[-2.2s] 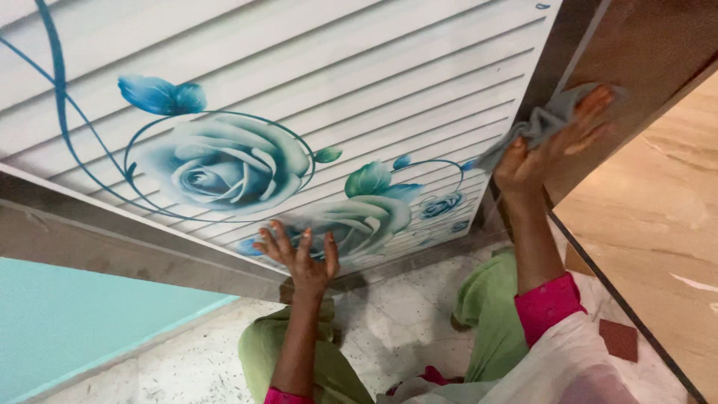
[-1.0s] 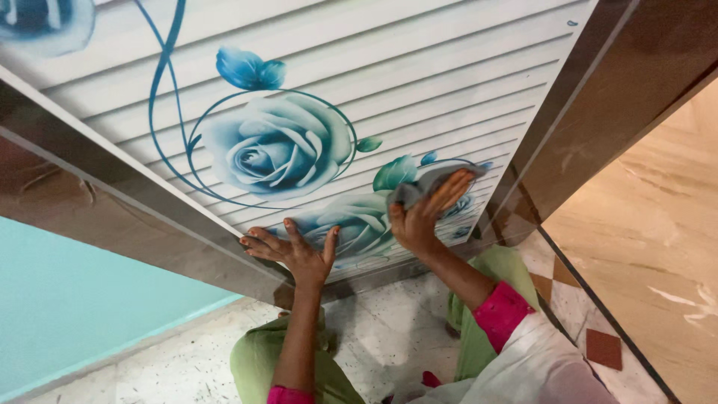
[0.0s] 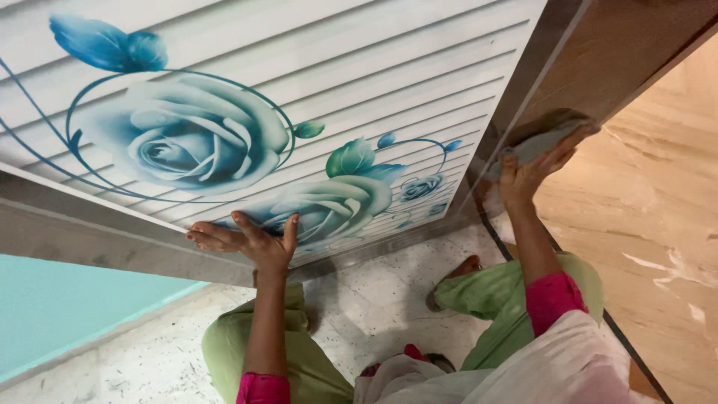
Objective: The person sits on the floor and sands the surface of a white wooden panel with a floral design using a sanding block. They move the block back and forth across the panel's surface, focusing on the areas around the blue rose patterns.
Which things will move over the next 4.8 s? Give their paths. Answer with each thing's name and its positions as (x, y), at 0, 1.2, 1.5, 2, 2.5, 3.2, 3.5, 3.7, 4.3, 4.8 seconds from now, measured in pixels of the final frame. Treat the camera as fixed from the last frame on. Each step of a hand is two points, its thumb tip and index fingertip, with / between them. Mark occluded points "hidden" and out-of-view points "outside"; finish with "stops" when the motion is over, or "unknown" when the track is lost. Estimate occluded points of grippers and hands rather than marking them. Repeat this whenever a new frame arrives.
grey cloth: (538, 145) (412, 188) (382, 179) (367, 230) (401, 213) (360, 156) (301, 176) (312, 171) (539, 106) (450, 156)
right hand: (506, 160)/(557, 143) (383, 193)/(435, 185) (344, 204)/(366, 179) (360, 242)/(342, 240) (382, 234)/(372, 224) (319, 188)/(341, 147) (277, 206)/(272, 176) (287, 203)/(277, 172) (491, 126)/(564, 98) (421, 169)/(482, 154)

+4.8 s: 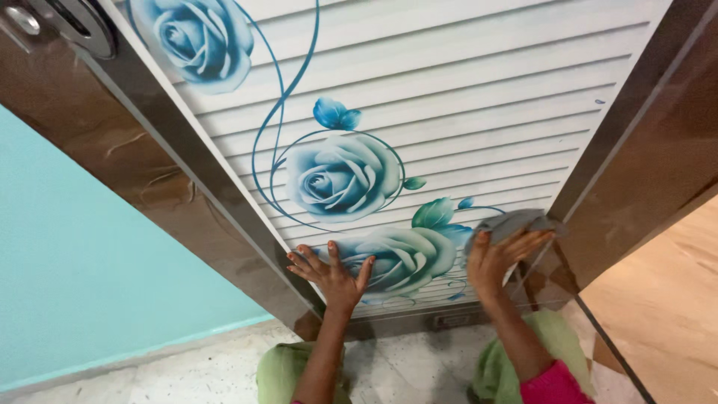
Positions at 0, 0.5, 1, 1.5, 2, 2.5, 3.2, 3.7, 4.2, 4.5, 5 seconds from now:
grey cloth: (512, 228) (463, 228) (391, 244) (366, 242) (283, 249) (309, 293) (367, 258) (318, 222) (263, 250) (305, 268) (390, 255)
left hand: (372, 257)/(331, 243) (383, 252)/(344, 236) (406, 297)/(403, 280) (399, 256)/(369, 233) (331, 246)/(280, 238) (326, 282)/(289, 290) (407, 270)/(387, 251) (357, 220)/(316, 205) (293, 247)/(248, 243) (331, 262)/(289, 256) (402, 272)/(390, 249)
right hand: (485, 234)/(542, 230) (423, 240)/(470, 222) (366, 265)/(387, 236) (406, 274)/(405, 258) (413, 272)/(397, 265) (411, 274)/(397, 269) (401, 271)/(390, 265) (404, 263)/(392, 256) (414, 261)/(398, 255) (427, 266)/(414, 262) (416, 282)/(410, 262)

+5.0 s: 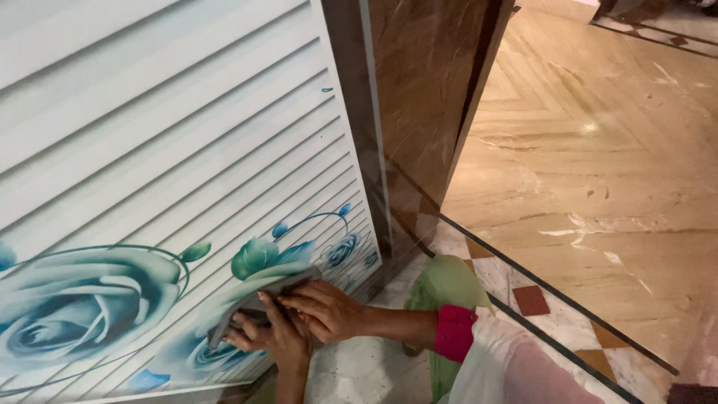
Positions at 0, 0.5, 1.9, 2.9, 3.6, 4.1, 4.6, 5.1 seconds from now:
grey cloth: (263, 303) (318, 245) (444, 172) (314, 245) (438, 148) (417, 192) (329, 250) (347, 190)
left hand: (289, 305)/(259, 295) (315, 300)/(300, 283) (263, 297)/(212, 308) (259, 309)/(207, 321) stops
right hand: (301, 313)/(283, 300) (300, 281)/(309, 246) (432, 168)/(442, 164) (290, 285)/(291, 257) (417, 164)/(458, 139) (415, 189)/(416, 193) (296, 287)/(318, 250) (311, 237)/(330, 197)

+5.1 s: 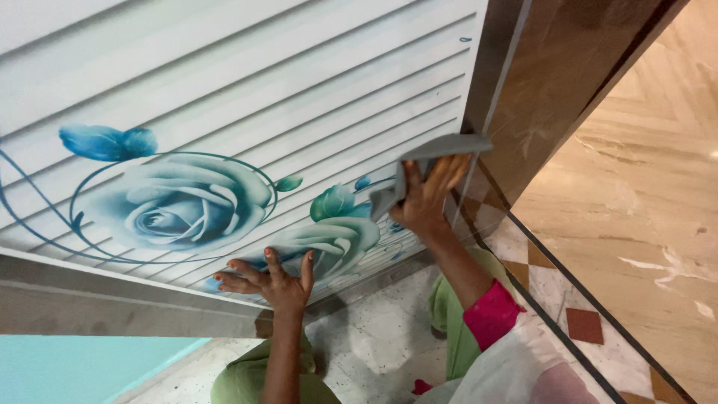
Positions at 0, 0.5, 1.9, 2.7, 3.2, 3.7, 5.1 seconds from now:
grey cloth: (426, 163) (517, 154) (536, 123) (386, 227) (324, 226) (312, 220) (317, 227)
left hand: (310, 254)/(268, 251) (311, 253)/(269, 250) (310, 252)/(268, 250) (383, 293)/(385, 274) (333, 260)/(320, 243) (326, 237)/(312, 222) (327, 247)/(319, 228)
right hand: (375, 200)/(410, 164) (487, 165)/(524, 153) (494, 134)/(566, 102) (344, 264)/(389, 215) (336, 242)/(342, 212) (330, 230)/(321, 211) (328, 242)/(328, 217)

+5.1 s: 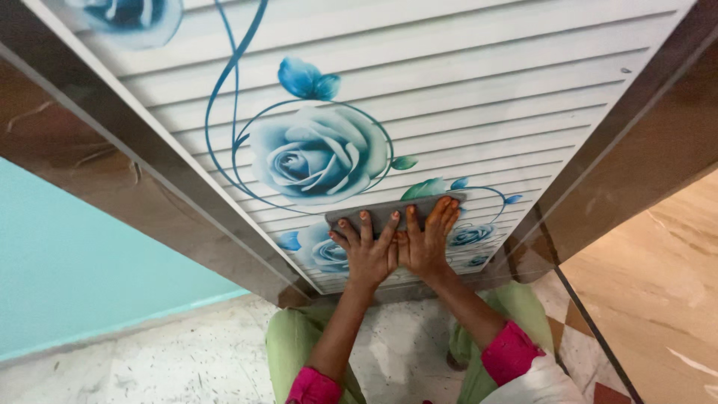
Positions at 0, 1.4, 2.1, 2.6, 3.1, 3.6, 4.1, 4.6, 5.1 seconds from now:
grey cloth: (395, 213) (367, 264) (403, 193) (458, 221) (416, 255) (415, 238) (396, 192) (390, 214) (396, 250)
left hand: (395, 235)/(397, 215) (380, 277)/(375, 260) (414, 212)/(411, 192) (458, 236)/(465, 221) (414, 276)/(416, 256) (408, 257)/(414, 240) (396, 214)/(389, 187) (394, 231)/(384, 213) (399, 266)/(392, 248)
right hand: (399, 231)/(411, 207) (380, 277)/(375, 260) (419, 211)/(424, 190) (455, 232)/(476, 218) (415, 273)/(425, 252) (408, 255)/(423, 236) (402, 212)/(414, 186) (397, 231)/(399, 211) (401, 266)/(401, 247)

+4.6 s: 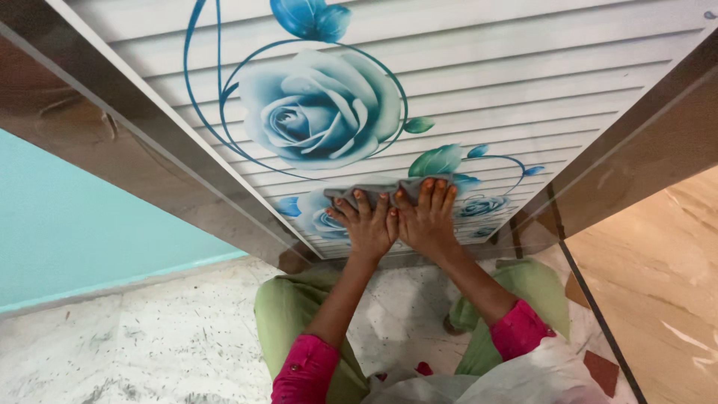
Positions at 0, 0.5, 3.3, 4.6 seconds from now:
grey cloth: (389, 192) (395, 228) (599, 162) (609, 173)
left hand: (393, 209)/(383, 191) (397, 244)/(390, 225) outside/(551, 387) (379, 209)/(366, 191)
right hand: (396, 209)/(399, 188) (399, 244)/(400, 224) (564, 182)/(628, 153) (567, 187)/(621, 170)

